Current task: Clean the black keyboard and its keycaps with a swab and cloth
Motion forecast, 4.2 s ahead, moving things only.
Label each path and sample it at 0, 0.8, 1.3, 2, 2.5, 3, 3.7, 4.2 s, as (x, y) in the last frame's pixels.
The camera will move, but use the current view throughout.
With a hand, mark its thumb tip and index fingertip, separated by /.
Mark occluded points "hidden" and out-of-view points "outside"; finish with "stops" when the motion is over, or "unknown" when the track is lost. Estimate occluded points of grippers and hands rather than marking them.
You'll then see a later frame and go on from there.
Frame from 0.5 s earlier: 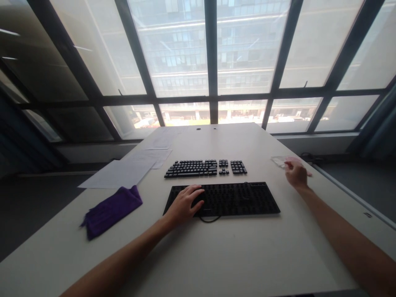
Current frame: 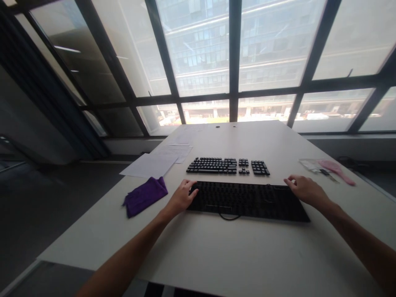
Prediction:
purple cloth: (145, 196) (146, 199) (146, 207) (143, 197) (133, 209) (141, 227) (144, 222) (137, 218)
left hand: (196, 189)/(197, 183) (153, 210)/(154, 200) (154, 192)/(153, 188) (141, 195)/(142, 191) (134, 235)/(139, 228) (156, 206)/(156, 191) (152, 188)/(153, 185) (126, 209)/(129, 199)
right hand: (285, 180)/(288, 184) (232, 178)/(232, 181) (162, 190)/(162, 191) (154, 182)/(150, 181) (163, 221)/(156, 220) (162, 253)/(159, 247) (139, 254)/(143, 247) (168, 225)/(165, 231)

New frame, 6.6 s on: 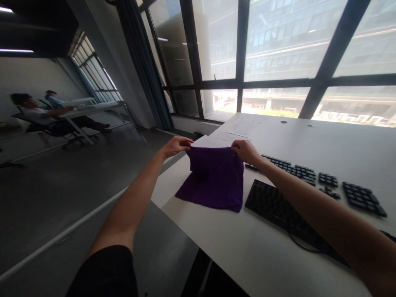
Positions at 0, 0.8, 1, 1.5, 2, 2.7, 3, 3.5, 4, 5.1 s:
purple cloth: (214, 178) (211, 189) (211, 189) (210, 190) (210, 191) (211, 189) (211, 189) (211, 189) (211, 188) (209, 161)
left hand: (192, 150)/(194, 143) (183, 192)/(187, 192) (181, 192)/(184, 191) (179, 195)/(184, 195) (196, 170)/(194, 167) (215, 190)/(217, 176) (199, 171)/(199, 165) (198, 172)/(194, 170) (198, 168)/(198, 164) (200, 143)/(201, 140)
right hand: (233, 148)/(232, 150) (233, 199)/(231, 203) (232, 201)/(229, 206) (229, 209)/(229, 209) (241, 181)/(241, 182) (225, 192)/(220, 181) (231, 186)/(228, 182) (236, 184)/(235, 182) (236, 181)/(235, 175) (215, 141)/(214, 140)

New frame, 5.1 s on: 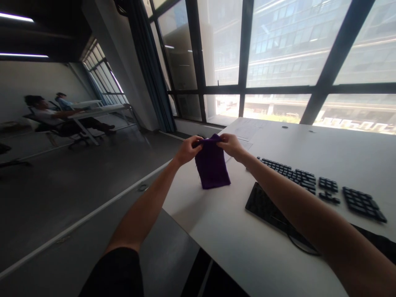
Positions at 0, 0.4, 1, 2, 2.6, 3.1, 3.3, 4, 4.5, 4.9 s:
purple cloth: (212, 163) (216, 179) (218, 201) (221, 136) (226, 192) (225, 189) (226, 187) (226, 185) (261, 200) (265, 200)
left hand: (203, 145)/(204, 142) (205, 189)/(210, 189) (207, 227)/(211, 229) (212, 126)/(213, 125) (216, 190)/(217, 191) (218, 174)/(220, 166) (227, 189)/(228, 176) (212, 189)/(216, 191) (252, 178)/(253, 179) (265, 215)/(273, 189)
right hand: (218, 144)/(217, 142) (229, 186)/(226, 188) (242, 224)/(240, 229) (238, 130)/(237, 129) (245, 189)/(243, 190) (233, 175)/(232, 173) (227, 191)/(228, 177) (236, 190)/(234, 192) (280, 188)/(278, 184) (265, 207)/(269, 189)

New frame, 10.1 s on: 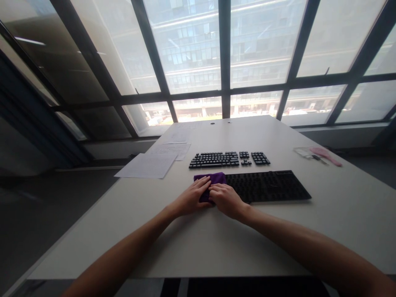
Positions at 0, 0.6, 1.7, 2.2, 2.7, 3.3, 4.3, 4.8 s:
purple cloth: (209, 186) (210, 187) (211, 187) (210, 188) (212, 188) (212, 188) (212, 190) (211, 194)
left hand: (211, 205)/(213, 181) (211, 201)/(212, 180) (213, 203)/(215, 180) (212, 205)/(213, 180) (212, 202)/(214, 178) (212, 205)/(215, 181) (212, 202)/(215, 178) (206, 187)/(210, 179)
right hand: (210, 199)/(209, 197) (212, 195)/(210, 190) (214, 191)/(211, 188) (211, 196)/(208, 184) (212, 191)/(212, 192) (212, 194)/(210, 189) (213, 190)/(213, 191) (218, 184)/(216, 181)

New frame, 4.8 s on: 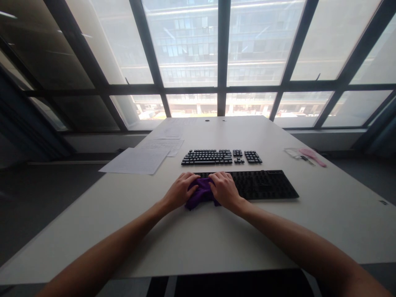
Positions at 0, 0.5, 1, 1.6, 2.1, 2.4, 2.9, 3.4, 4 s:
purple cloth: (203, 192) (203, 194) (206, 188) (207, 184) (207, 184) (207, 187) (208, 187) (215, 194) (210, 187)
left hand: (199, 185)/(202, 177) (196, 185)/(197, 184) (199, 184)/(203, 176) (205, 199)/(207, 177) (204, 201)/(207, 176) (204, 203)/(206, 176) (204, 202)/(207, 177) (202, 202)/(207, 177) (205, 204)/(202, 173)
right hand: (210, 182)/(208, 179) (211, 184)/(211, 184) (215, 177)/(214, 177) (200, 195)/(204, 176) (205, 188)/(202, 184) (204, 190)/(203, 192) (204, 192)/(200, 190) (222, 202)/(210, 202) (209, 188)/(204, 179)

